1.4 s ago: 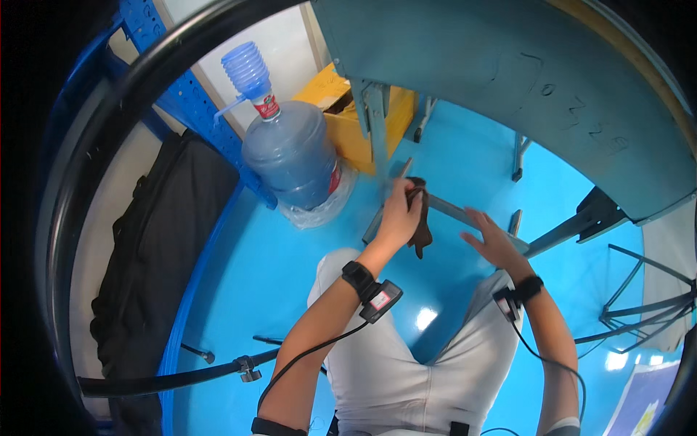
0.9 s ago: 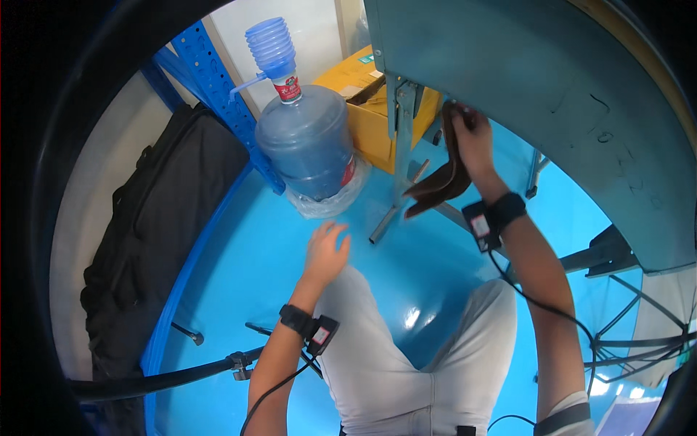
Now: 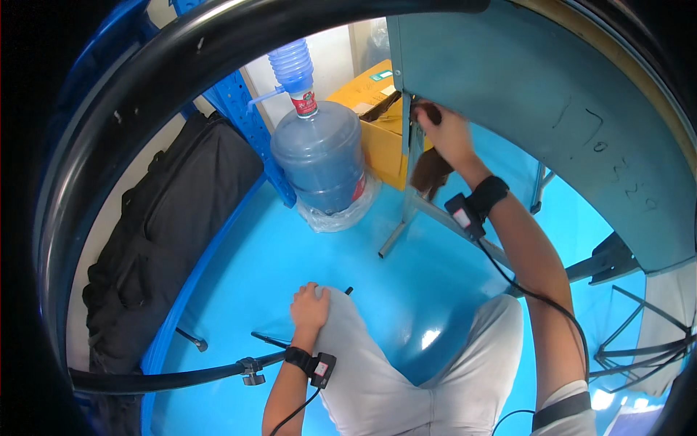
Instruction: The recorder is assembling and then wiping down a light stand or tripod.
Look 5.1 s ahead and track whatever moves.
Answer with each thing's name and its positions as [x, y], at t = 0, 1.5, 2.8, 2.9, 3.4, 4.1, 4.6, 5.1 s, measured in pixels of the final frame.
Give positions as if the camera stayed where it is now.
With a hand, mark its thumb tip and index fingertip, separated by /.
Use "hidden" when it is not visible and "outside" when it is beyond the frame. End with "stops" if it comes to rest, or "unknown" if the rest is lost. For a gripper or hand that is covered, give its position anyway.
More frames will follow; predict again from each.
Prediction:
brown cleaning cloth: [431, 161] [444, 164] [555, 283] [586, 259] [592, 265] [545, 306] [535, 273] [518, 285]
right hand: [424, 104]/[429, 97] [426, 105]/[425, 102] [567, 301]/[569, 295] [581, 310]/[580, 307] [549, 350]/[548, 347] [542, 315]/[558, 295] [546, 263]/[552, 248] [520, 282]/[528, 266]

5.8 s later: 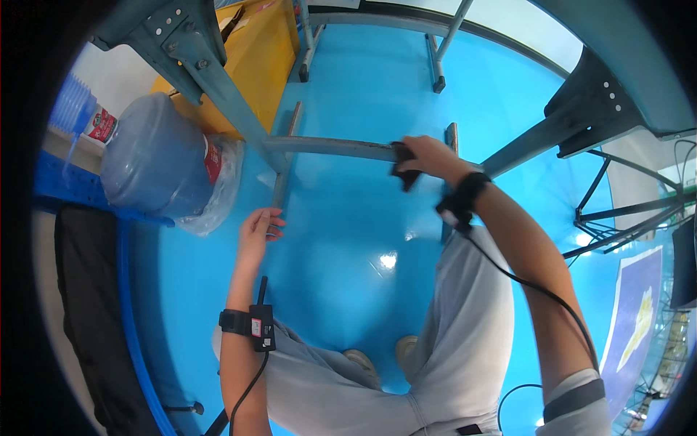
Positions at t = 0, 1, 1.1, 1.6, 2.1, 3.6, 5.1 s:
brown cleaning cloth: [405, 165] [419, 163] [422, 161] [417, 160] [419, 160] [391, 160] [313, 157]
left hand: [267, 210]/[280, 213] [254, 232]/[266, 233] [254, 231]/[266, 232] [258, 227]/[269, 228] [265, 225]/[276, 225] [264, 237]/[271, 238] [278, 219]/[284, 220]
right hand: [401, 168]/[405, 151] [416, 165]/[408, 146] [417, 166]/[410, 146] [415, 165]/[413, 143] [414, 166]/[413, 146] [384, 153]/[386, 141] [303, 156]/[321, 142]

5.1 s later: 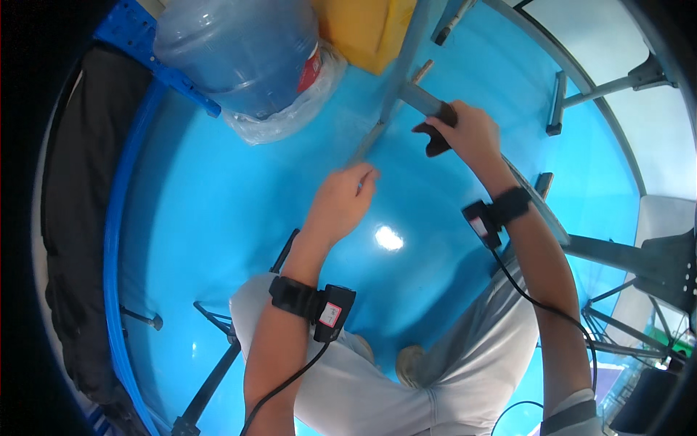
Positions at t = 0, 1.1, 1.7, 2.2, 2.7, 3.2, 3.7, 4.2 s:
brown cleaning cloth: [438, 130] [432, 120] [449, 136] [453, 127] [389, 160] [363, 187] [359, 184] [358, 176]
left hand: [375, 176]/[377, 179] [373, 179]/[375, 183] [346, 165]/[345, 162] [349, 143]/[349, 146] [330, 166]/[336, 159] [343, 170]/[343, 167] stops
right hand: [431, 122]/[453, 119] [429, 113]/[443, 102] [438, 122]/[460, 115] [457, 119]/[456, 100] [385, 153]/[391, 142] [367, 162]/[370, 155] [369, 163]/[368, 158] [361, 175]/[368, 158]

